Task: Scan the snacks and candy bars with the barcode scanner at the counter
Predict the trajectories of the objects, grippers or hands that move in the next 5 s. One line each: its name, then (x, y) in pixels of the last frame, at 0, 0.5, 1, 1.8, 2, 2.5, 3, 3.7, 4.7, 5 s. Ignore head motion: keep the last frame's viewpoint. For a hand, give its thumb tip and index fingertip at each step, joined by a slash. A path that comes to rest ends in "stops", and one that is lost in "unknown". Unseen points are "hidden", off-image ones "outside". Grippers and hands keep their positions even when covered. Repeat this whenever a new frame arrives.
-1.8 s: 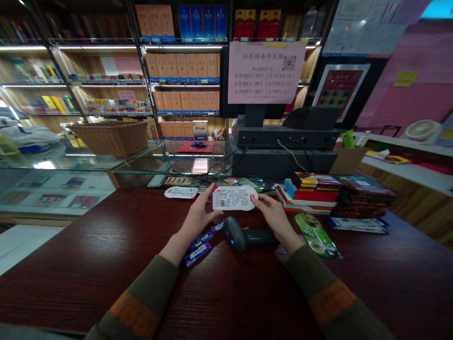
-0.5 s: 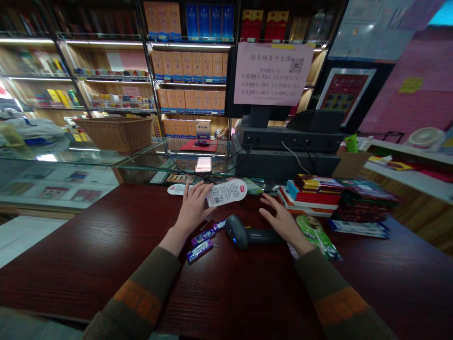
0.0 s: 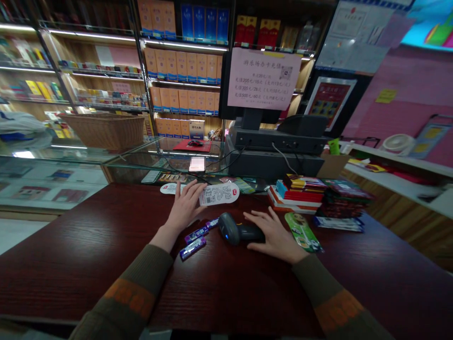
black handheld barcode scanner: (239, 231) (239, 230) (234, 218) (232, 223) (232, 223) (233, 227) (236, 230) stops
right hand: (249, 245)/(243, 214) (247, 240)/(238, 221) (240, 225)/(235, 214) (241, 230)/(234, 218) (242, 230)/(235, 217) (240, 238)/(233, 218) (241, 244)/(235, 222) (249, 215)/(244, 204) (237, 195)/(232, 187) (234, 197)/(231, 187)

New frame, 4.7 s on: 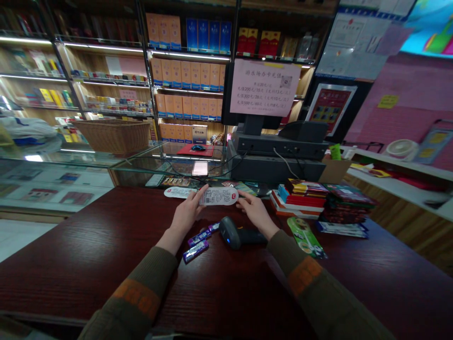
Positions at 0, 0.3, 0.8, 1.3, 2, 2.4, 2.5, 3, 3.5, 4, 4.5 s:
green snack pack with white back: (219, 195) (217, 196) (218, 188) (233, 189) (255, 196) (294, 216) (300, 221) (302, 231) (306, 232) stops
left hand: (202, 206)/(206, 186) (202, 206)/(204, 185) (206, 201)/(197, 182) (212, 193)/(214, 188) (241, 208)/(232, 188) (285, 240)/(275, 213) (297, 248)/(286, 219) (333, 279)/(315, 245) (350, 281)/(321, 246) (324, 270)/(312, 246) (324, 271)/(311, 247)
right hand: (239, 199)/(234, 191) (236, 201)/(233, 191) (236, 196)/(234, 185) (255, 194)/(251, 187) (277, 201)/(277, 191) (317, 215)/(308, 208) (320, 218)/(310, 212) (313, 222)/(307, 217) stops

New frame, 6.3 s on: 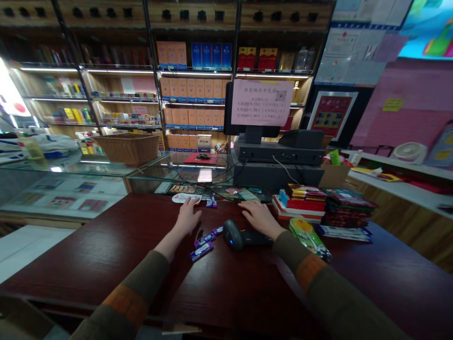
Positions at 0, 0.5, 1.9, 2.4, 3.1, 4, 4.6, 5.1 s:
blue and pink snack pack with white back: (185, 198) (187, 198) (199, 201) (202, 200) (214, 201) (221, 204) (218, 204) (216, 202)
black handheld barcode scanner: (244, 237) (244, 237) (244, 237) (244, 237) (244, 237) (244, 237) (242, 235) (246, 225)
left hand: (199, 211)/(198, 199) (185, 207)/(182, 198) (187, 209)/(188, 204) (199, 208)/(192, 195) (205, 212)/(204, 194) (211, 210)/(213, 192) (207, 210)/(210, 192) (205, 207)/(208, 190)
right hand: (244, 211)/(238, 205) (224, 207)/(217, 202) (211, 207)/(205, 204) (214, 205)/(207, 201) (229, 207)/(221, 199) (251, 233)/(248, 210) (249, 243)/(243, 225) (251, 233)/(247, 219)

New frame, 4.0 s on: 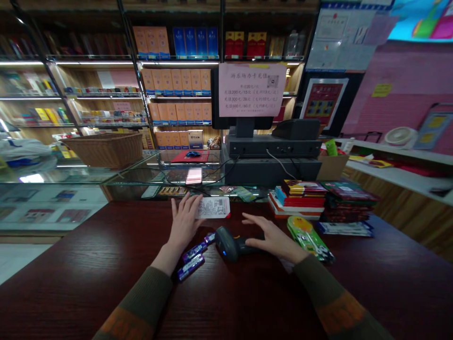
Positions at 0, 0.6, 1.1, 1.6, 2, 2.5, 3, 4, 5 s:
blue and pink snack pack with white back: (212, 208) (209, 208) (207, 207) (206, 206) (204, 205) (205, 206) (206, 206) (214, 208) (237, 212)
black handheld barcode scanner: (236, 246) (237, 243) (240, 232) (241, 230) (237, 243) (236, 245) (240, 246) stops
left hand: (201, 216)/(202, 196) (197, 216)/(199, 196) (194, 214)/(196, 195) (194, 214)/(195, 195) (193, 215)/(194, 195) (194, 214)/(194, 194) (195, 215)/(195, 195) (204, 216)/(203, 195) (221, 223)/(226, 205)
right hand: (247, 242)/(242, 214) (245, 252)/(237, 232) (246, 242)/(241, 225) (246, 241)/(242, 226) (245, 254)/(237, 230) (244, 260)/(235, 232) (245, 225)/(239, 215) (234, 216)/(226, 195) (257, 224)/(252, 199)

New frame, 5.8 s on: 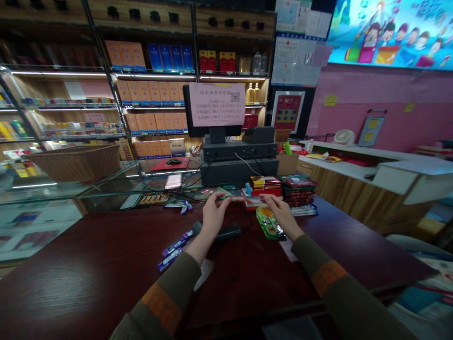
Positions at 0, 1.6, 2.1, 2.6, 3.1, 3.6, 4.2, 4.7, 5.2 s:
blue and pink snack pack with white back: (242, 199) (279, 219) (278, 221) (277, 222) (275, 220) (275, 219) (274, 220) (274, 220) (267, 218)
left hand: (230, 199)/(226, 196) (270, 221)/(261, 201) (273, 231)/(266, 206) (284, 243)/(266, 206) (280, 239)/(264, 206) (277, 240)/(264, 207) (271, 238)/(266, 209) (271, 238)/(266, 206) (261, 230)/(256, 201)
right hand: (266, 197)/(260, 197) (297, 218)/(297, 235) (297, 220)/(301, 233) (292, 232)/(288, 219) (289, 233)/(283, 219) (288, 232)/(282, 225) (286, 232)/(281, 226) (296, 230)/(285, 217) (287, 223)/(277, 209)

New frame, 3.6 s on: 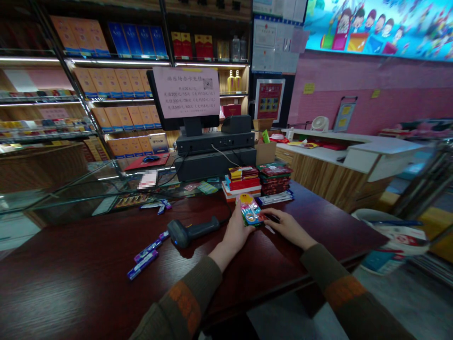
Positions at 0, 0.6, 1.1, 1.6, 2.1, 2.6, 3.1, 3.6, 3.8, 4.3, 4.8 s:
purple candy bar: (149, 205) (149, 205) (149, 205) (149, 205) (149, 205) (149, 205) (149, 205) (149, 205) (147, 206) (160, 207) (168, 208)
left hand: (254, 229)/(241, 198) (248, 228)/(243, 201) (247, 229)/(242, 197) (236, 222)/(231, 194) (196, 212)/(191, 193) (162, 214)/(159, 200) (162, 221)/(164, 211) (159, 222)/(162, 211) (151, 217)/(154, 208) (149, 207)/(152, 206) (160, 205)/(152, 200)
right hand: (264, 220)/(258, 214) (262, 221)/(257, 215) (271, 217)/(262, 206) (262, 212)/(253, 199) (229, 210)/(219, 201) (204, 210)/(196, 201) (195, 209)/(189, 206) (196, 208)/(191, 205) (196, 207)/(191, 205) (195, 208)/(190, 203) (179, 210)/(176, 203)

